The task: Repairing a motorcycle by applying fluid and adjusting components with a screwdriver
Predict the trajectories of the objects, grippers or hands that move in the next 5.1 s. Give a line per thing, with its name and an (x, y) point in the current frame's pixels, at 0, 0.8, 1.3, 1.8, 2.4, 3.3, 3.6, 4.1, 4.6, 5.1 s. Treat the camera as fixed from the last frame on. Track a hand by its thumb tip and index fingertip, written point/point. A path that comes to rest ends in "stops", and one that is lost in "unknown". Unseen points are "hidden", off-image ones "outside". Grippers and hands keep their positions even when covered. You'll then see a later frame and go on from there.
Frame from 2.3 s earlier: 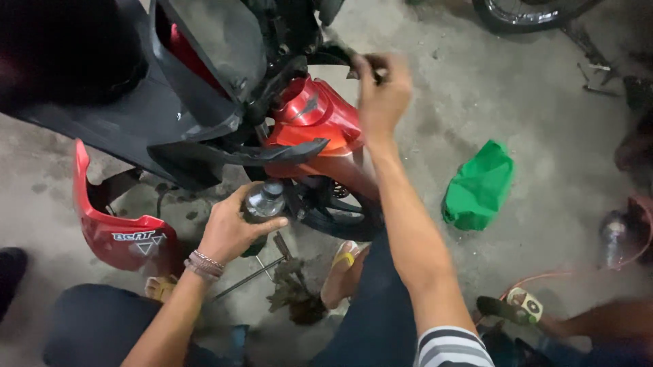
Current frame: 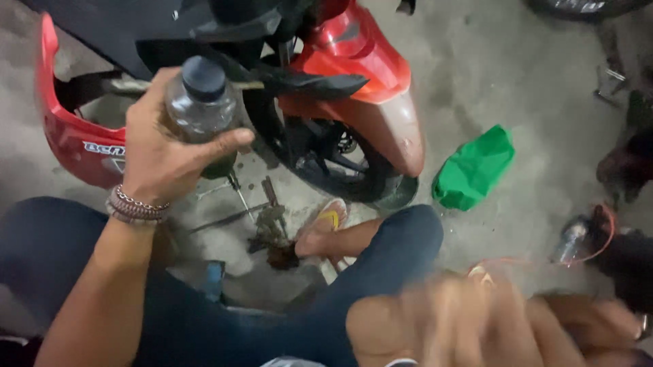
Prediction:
clear plastic bottle with dark cap: (202, 110) (149, 100) (146, 91) (151, 95) (163, 171) (255, 210) (274, 184) (342, 179) (333, 176) (333, 179)
screwdriver with reddish-brown handle: (272, 201) (272, 201) (270, 194) (273, 191) (289, 209) (344, 183) (475, 180) (513, 84) (398, 33) (393, 42)
dirty toothbrush: (168, 87) (116, 78) (126, 69) (137, 73) (154, 138) (248, 169) (261, 148) (321, 141) (314, 147) (318, 149)
left hand: (249, 141)/(211, 76) (207, 124)/(150, 55) (200, 116)/(152, 52) (208, 119)/(155, 61) (229, 180)/(159, 114) (293, 214)/(241, 142) (305, 213)/(281, 138) (340, 204)/(338, 160) (329, 199)/(327, 160) (328, 198)/(328, 160)

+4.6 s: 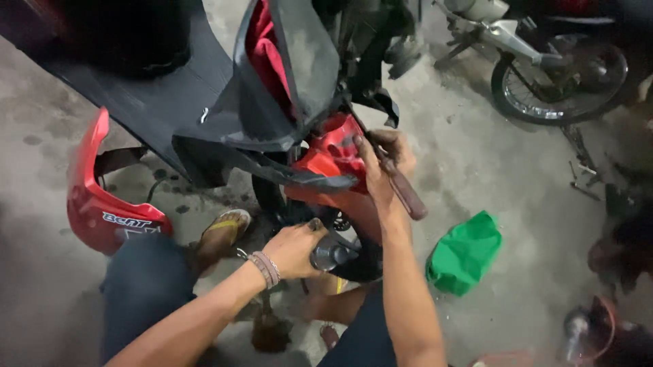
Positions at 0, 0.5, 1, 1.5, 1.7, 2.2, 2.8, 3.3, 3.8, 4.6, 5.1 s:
screwdriver with reddish-brown handle: (385, 161) (380, 176) (379, 168) (381, 171) (383, 168) (395, 166) (392, 173) (391, 165) (389, 163) (401, 136) (404, 131)
left hand: (324, 277)/(325, 237) (323, 275)/(325, 238) (329, 274)/(332, 234) (326, 272)/(329, 232) (326, 271)/(330, 232) (333, 270)/(333, 230) (330, 270)/(330, 230) (331, 271)/(335, 231) (331, 270)/(333, 231) (334, 270)/(339, 233) (336, 272)/(339, 232)
right hand: (363, 138)/(371, 136) (363, 148)/(366, 142) (365, 146)/(363, 140) (361, 145)/(362, 141) (366, 144)/(365, 138) (370, 141)/(368, 137) (371, 144)/(370, 139) (367, 144)/(367, 139) (367, 142)/(364, 137) (370, 117)/(369, 126) (368, 118)/(365, 120)

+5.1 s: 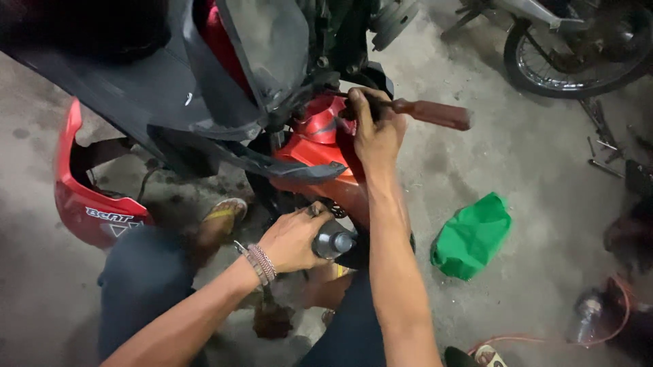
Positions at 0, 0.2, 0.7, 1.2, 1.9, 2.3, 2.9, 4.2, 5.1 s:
screwdriver with reddish-brown handle: (396, 106) (400, 105) (390, 108) (393, 108) (401, 112) (391, 119) (386, 118) (392, 118) (405, 118)
right hand: (352, 93)/(350, 95) (350, 93)/(351, 96) (344, 95)/(343, 96) (345, 94)/(347, 95) (352, 94)/(351, 96) (352, 96)/(350, 94) (347, 100)/(347, 96) (350, 97)/(350, 96) (373, 98)/(372, 92)

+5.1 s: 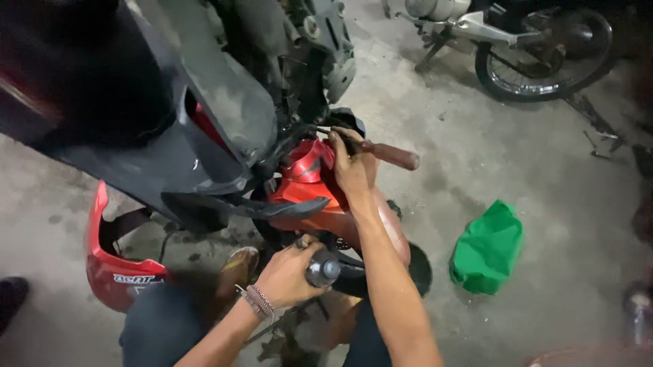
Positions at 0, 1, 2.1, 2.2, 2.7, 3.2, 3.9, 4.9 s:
clear plastic bottle with dark cap: (322, 269) (313, 271) (324, 264) (322, 262) (325, 262) (326, 264) (327, 263) (340, 264)
screwdriver with reddish-brown handle: (367, 147) (370, 133) (344, 137) (352, 137) (339, 142) (348, 151) (332, 142) (336, 163)
left hand: (323, 287)/(322, 249) (313, 289)/(313, 255) (326, 284)/(326, 253) (327, 285)/(323, 250) (331, 284)/(323, 248) (332, 283)/(326, 249) (332, 282)/(326, 246) (344, 283)/(335, 248)
right hand: (336, 136)/(335, 131) (344, 127)/(339, 126) (323, 129)/(316, 121) (323, 128)/(318, 121) (316, 128)/(317, 125) (320, 131)/(319, 127) (312, 132)/(309, 124) (299, 151)/(298, 146)

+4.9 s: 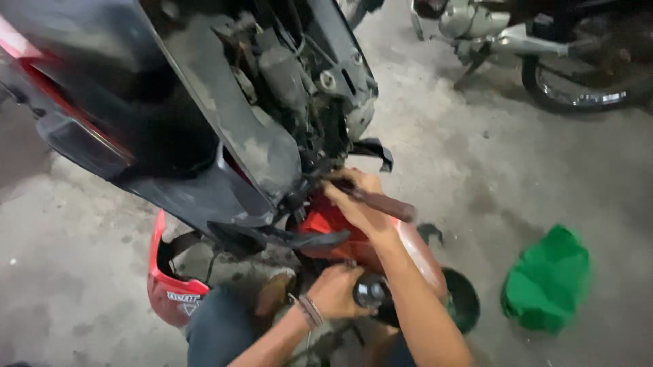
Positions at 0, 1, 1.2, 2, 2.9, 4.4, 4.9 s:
clear plastic bottle with dark cap: (368, 293) (365, 291) (365, 289) (363, 287) (369, 288) (343, 286) (335, 287)
screwdriver with reddish-brown handle: (361, 195) (372, 199) (369, 190) (369, 184) (349, 188) (365, 360) (353, 346)
left hand: (372, 313)/(363, 276) (367, 312)/(361, 271) (367, 314)/(361, 273) (369, 311)/(363, 270) (369, 311)/(357, 278) (341, 312)/(343, 275) (334, 315)/(343, 278)
right hand: (324, 185)/(325, 178) (323, 183)/(324, 177) (328, 182)/(328, 177) (324, 183)/(324, 179) (309, 185)/(308, 184) outside (337, 366)/(341, 365)

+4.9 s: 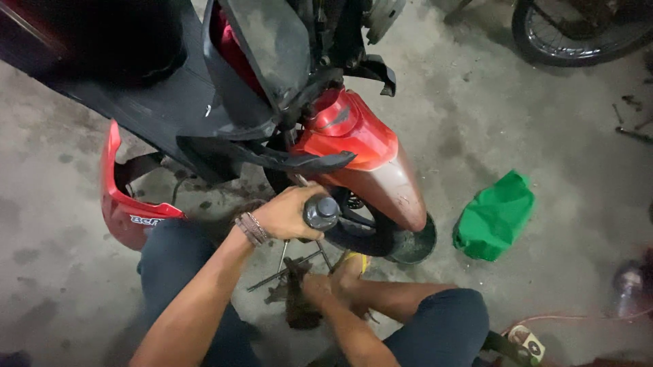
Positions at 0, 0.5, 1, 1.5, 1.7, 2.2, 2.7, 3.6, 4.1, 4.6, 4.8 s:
clear plastic bottle with dark cap: (320, 212) (327, 224) (335, 228) (334, 215) (333, 212) (339, 207) (342, 208) (344, 212) (346, 216) stops
screwdriver with reddish-brown handle: (329, 270) (318, 258) stops
dirty toothbrush: hidden (328, 202) (358, 208) (396, 185) (399, 170) (381, 169) (409, 149) (312, 95) (314, 93) (335, 93) (310, 106)
left hand: (320, 238)/(329, 204) (322, 250)/(336, 216) (326, 258)/(345, 220) (325, 238)/(335, 208) (329, 237)/(337, 204) (340, 235)/(343, 200) (340, 231)/(346, 198) (333, 231)/(341, 198) (333, 234)/(336, 207) (334, 236)/(338, 210) (334, 238)/(338, 212)
right hand: (306, 289)/(310, 289) (352, 242)/(345, 217) (373, 215)/(366, 211) (397, 195)/(394, 196) (401, 189)/(389, 190) (390, 188)/(383, 178) (411, 172)/(409, 157) (325, 104)/(322, 109) (320, 114)/(324, 97) (352, 111)/(336, 108) (333, 131)/(325, 122)

